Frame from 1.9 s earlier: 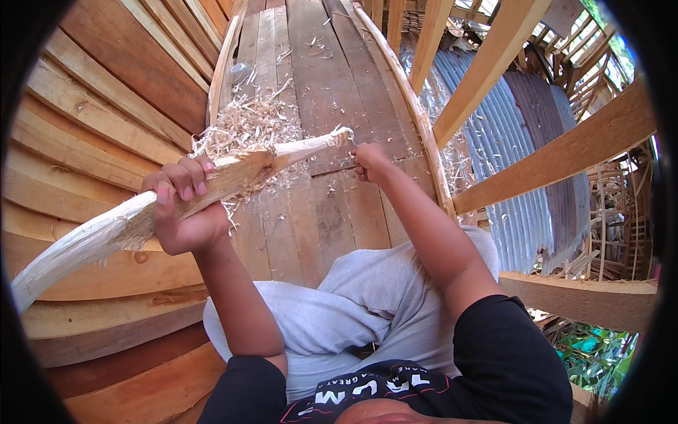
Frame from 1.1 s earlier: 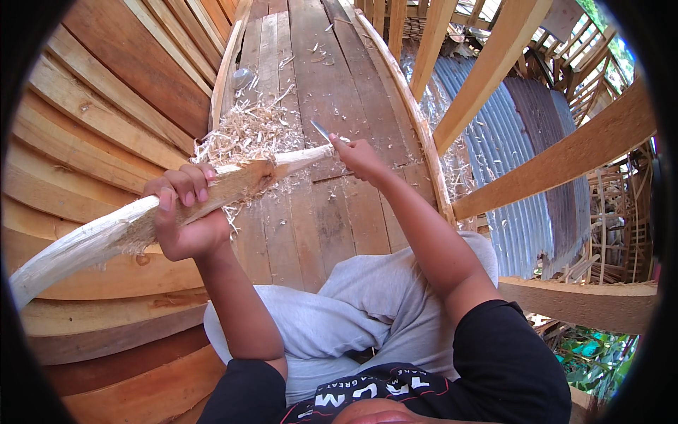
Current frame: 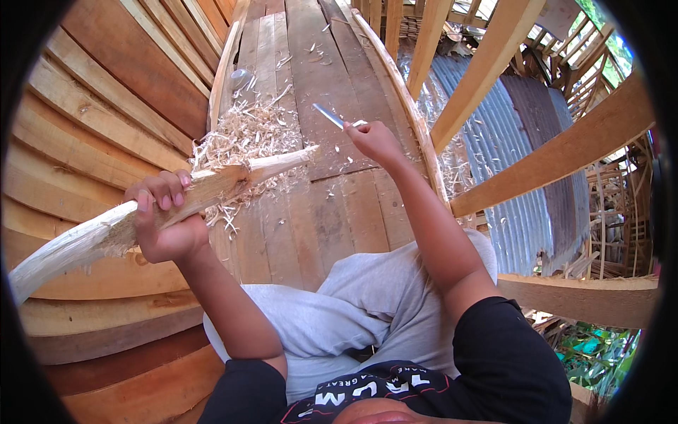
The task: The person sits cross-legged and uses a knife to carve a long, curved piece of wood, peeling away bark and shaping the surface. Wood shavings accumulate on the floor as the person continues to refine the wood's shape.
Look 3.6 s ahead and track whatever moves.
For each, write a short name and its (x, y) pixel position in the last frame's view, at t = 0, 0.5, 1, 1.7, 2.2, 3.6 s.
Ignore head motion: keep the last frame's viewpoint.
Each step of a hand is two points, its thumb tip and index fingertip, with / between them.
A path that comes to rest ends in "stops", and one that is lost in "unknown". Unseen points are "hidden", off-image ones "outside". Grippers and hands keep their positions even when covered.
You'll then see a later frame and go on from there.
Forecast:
carving knife: (339, 122) (390, 102) (358, 150) (407, 110) (355, 154) (313, 150)
left hand: (141, 199)/(151, 209) (141, 198)/(149, 205) (131, 202)/(143, 205) (131, 201)/(142, 208) (131, 200)/(140, 209) (164, 181)/(169, 179)
right hand: (344, 126)/(360, 147) (388, 114)/(385, 121) (358, 159)/(362, 152) (391, 114)/(396, 112) (359, 161)/(354, 147) (323, 161)/(327, 160)

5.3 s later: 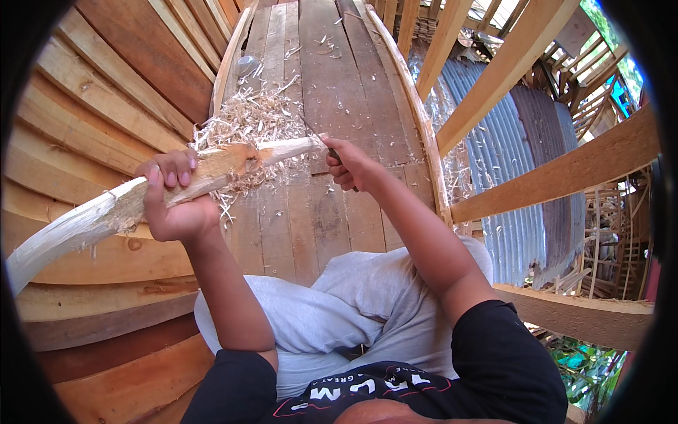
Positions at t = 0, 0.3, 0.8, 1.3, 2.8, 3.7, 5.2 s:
long curved peeled wooden stick: (191, 180) (185, 182) (191, 185) (180, 186) (165, 190) (169, 191) (174, 185)
carving knife: (325, 145) (371, 133) (361, 101) (368, 157) (367, 167) (386, 164) (330, 177)
left hand: (155, 174)/(160, 180) (148, 176)/(151, 183) (172, 167)/(175, 174) (145, 177)/(150, 179) (125, 186)/(130, 187) (132, 185)/(139, 189) (128, 182)/(136, 185)
right hand: (322, 140)/(342, 161) (361, 108)/(372, 135) (368, 113)/(372, 121) (384, 154)/(387, 150) (398, 161)/(400, 154) (414, 166)/(414, 155) (356, 164)/(359, 165)

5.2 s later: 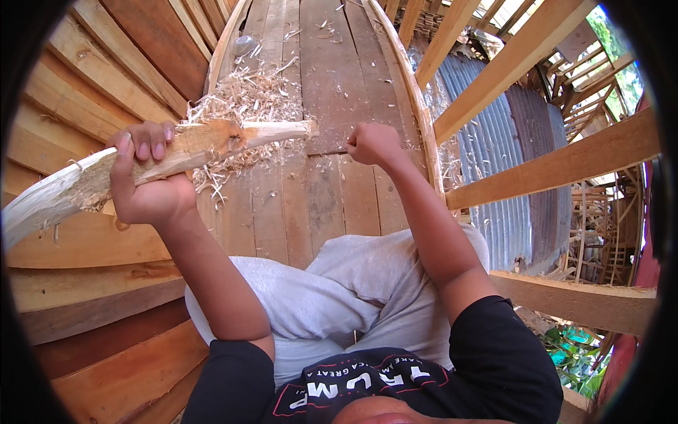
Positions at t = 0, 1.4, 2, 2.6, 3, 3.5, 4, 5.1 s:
long curved peeled wooden stick: (174, 152) (170, 156) (175, 153) (169, 157) (165, 158) (156, 172) (151, 191) (99, 203)
carving knife: (349, 146) (391, 147) (378, 145) (358, 169) stops
left hand: (123, 146)/(131, 150) (115, 150)/(122, 151) (119, 144)/(127, 151) (117, 146)/(124, 152) (112, 152)/(119, 150) (96, 165)/(105, 165) (86, 187)/(98, 192) (84, 179)/(95, 181)
right hand: (354, 146)/(357, 148) (409, 142)/(414, 142) (390, 149)/(397, 149) (378, 166)/(379, 160) (347, 180)/(351, 173) (342, 135)/(338, 133) (326, 177)/(324, 172) (311, 125)/(309, 126)

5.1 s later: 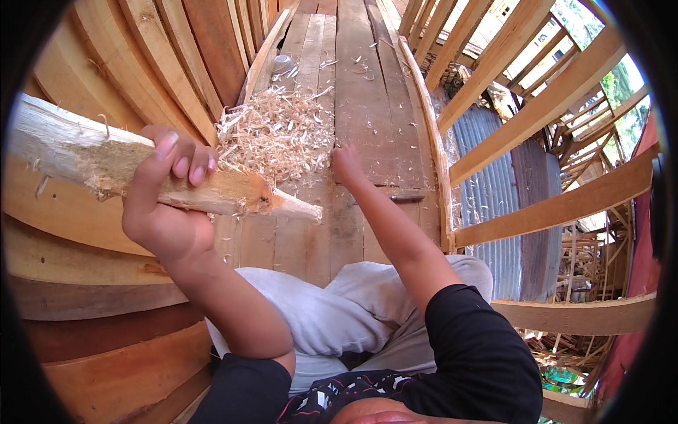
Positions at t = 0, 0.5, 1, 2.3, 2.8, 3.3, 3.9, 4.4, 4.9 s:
long curved peeled wooden stick: (169, 178) (163, 176) (166, 173) (151, 171) (150, 153) (219, 132) (206, 152) (253, 166) (314, 136)
carving knife: (394, 198) (394, 198) (394, 198) (394, 198) (394, 198) (389, 212) (430, 206) (451, 160) (478, 145)
left hand: (160, 144)/(167, 153) (162, 142)/(169, 146) (165, 140)/(175, 143) (164, 136)/(168, 141) (188, 129)/(191, 131) (263, 127)/(250, 126) (258, 165)/(242, 135) (244, 160)/(215, 139) (366, 148)/(340, 104)
right hand: (337, 155)/(335, 155) (351, 115)/(354, 105) (324, 165)/(316, 157) (371, 131)/(374, 129) (375, 179)/(376, 174) (395, 204)/(394, 202) (392, 166)/(398, 172) (373, 147)/(375, 149) (379, 135)/(372, 143)

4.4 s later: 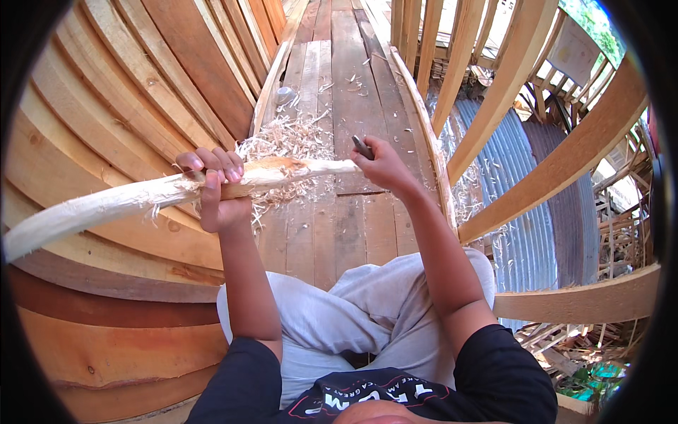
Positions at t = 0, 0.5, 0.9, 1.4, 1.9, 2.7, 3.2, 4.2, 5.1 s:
long curved peeled wooden stick: (222, 180) (286, 154) (310, 163) (305, 181) (306, 175) (292, 170) (301, 177) (318, 162) (326, 168)
carving knife: (363, 148) (396, 132) (419, 142) (404, 149) (411, 151) (370, 143) (387, 145) (408, 141) (393, 138)
left hand: (215, 176)/(198, 166) (311, 156)/(291, 126) (334, 173)/(324, 148) (335, 202)/(329, 160) (297, 220)/(297, 144) (193, 185)/(195, 176) (228, 210)/(229, 196) (263, 171)/(260, 175) (287, 190)/(281, 193)
right hand: (350, 156)/(356, 158) (354, 144)/(352, 152) (381, 146)/(380, 148) (371, 155)/(369, 160) (375, 144)/(370, 148) (372, 154)/(370, 164) (371, 158)/(388, 177) (394, 149)/(394, 155) (365, 147)/(369, 171)

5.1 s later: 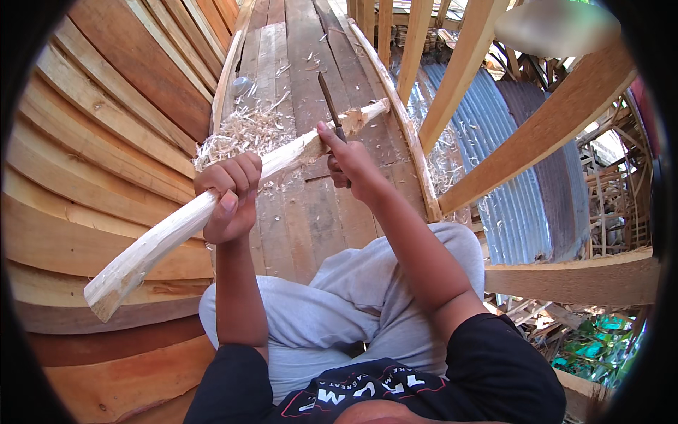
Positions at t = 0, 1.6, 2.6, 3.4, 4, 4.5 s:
long curved peeled wooden stick: (270, 164) (256, 164) (259, 155) (266, 165) (276, 120) (295, 93)
carving knife: (335, 119) (318, 126) (298, 138) (343, 114) (409, 177) hidden
left hand: (229, 198)/(227, 201) (151, 219)/(174, 230) (160, 201)/(176, 221) (187, 203)/(198, 220) (180, 118)/(183, 151) (209, 51)/(209, 87)
right hand: (321, 129)/(330, 154) (334, 141)/(338, 149) (321, 137)/(327, 159) (366, 120)/(362, 138) (423, 172)/(408, 188) (414, 163)/(400, 179)

